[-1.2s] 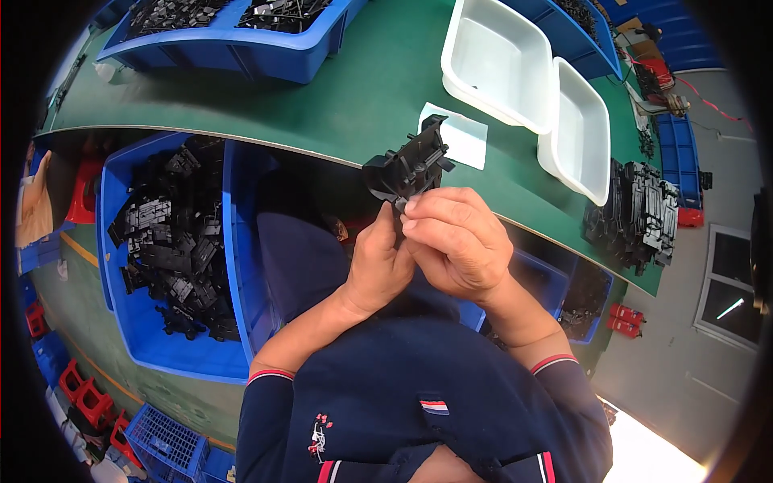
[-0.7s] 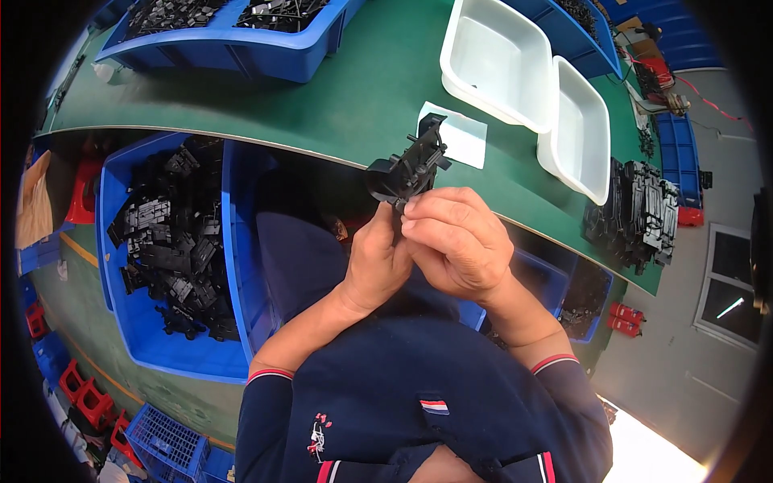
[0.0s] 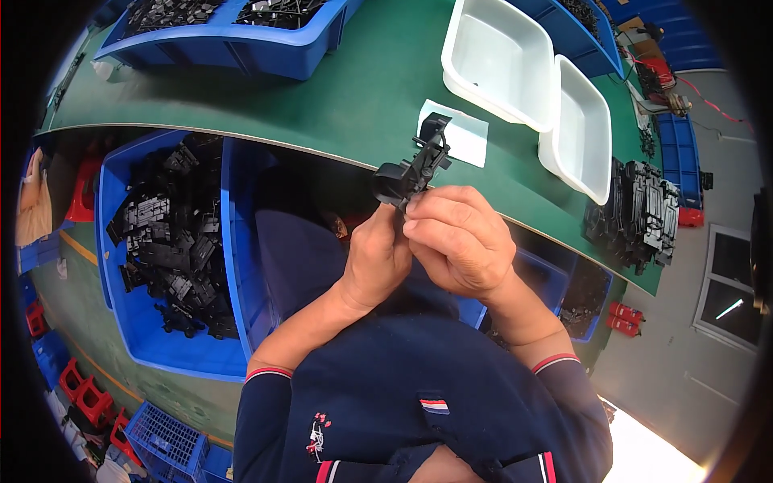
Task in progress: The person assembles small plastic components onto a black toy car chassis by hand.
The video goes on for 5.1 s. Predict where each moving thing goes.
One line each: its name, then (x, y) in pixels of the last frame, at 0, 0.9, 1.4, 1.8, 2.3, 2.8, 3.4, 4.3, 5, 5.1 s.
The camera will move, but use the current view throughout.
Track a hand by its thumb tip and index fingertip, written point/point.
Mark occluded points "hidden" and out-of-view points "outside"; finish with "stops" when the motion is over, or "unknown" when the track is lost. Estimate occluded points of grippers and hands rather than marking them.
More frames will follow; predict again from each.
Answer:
left hand: (411, 220)/(413, 190) (414, 224)/(412, 210) (419, 226)/(416, 197) (422, 230)/(421, 204) (426, 234)/(417, 208) (426, 231)/(417, 215) (412, 226)/(417, 205) (401, 225)/(408, 187) (407, 228)/(409, 198) (407, 228)/(408, 199)
right hand: (410, 225)/(416, 222) (407, 222)/(412, 222) (407, 223)/(422, 216) (412, 214)/(419, 199) (410, 211)/(412, 204) (416, 215)/(419, 206) (418, 211)/(421, 207) (420, 225)/(426, 211) (421, 214)/(425, 207) (420, 213)/(425, 205)

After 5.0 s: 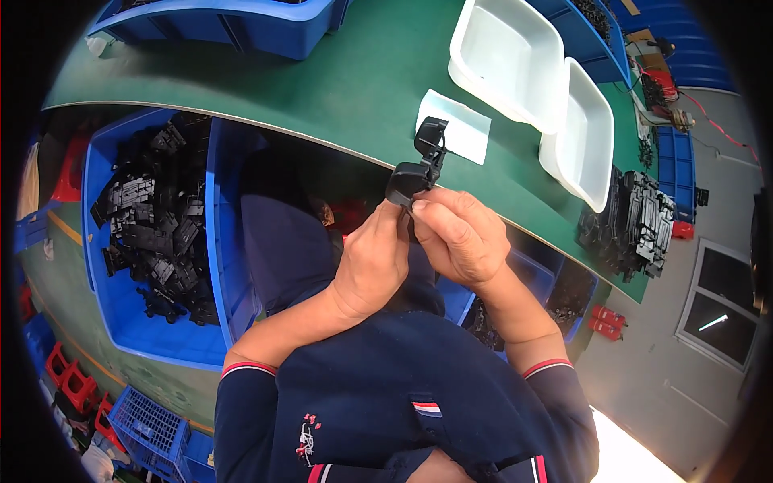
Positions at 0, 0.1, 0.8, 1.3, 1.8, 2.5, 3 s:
black toy car chassis: (418, 171) (418, 171) (395, 179) (404, 187) (395, 179) (404, 194) (454, 193)
left hand: (400, 224)/(405, 193) (400, 223)/(404, 194) (409, 231)/(399, 202) (408, 240)/(405, 220) (404, 238)/(403, 224) (419, 239)/(422, 205) (456, 236)/(458, 202)
right hand: (417, 211)/(423, 205) (416, 210)/(424, 203) (416, 233)/(415, 216) (411, 216)/(402, 229) (404, 211)/(392, 223) (465, 212)/(467, 198) (482, 225)/(475, 217)

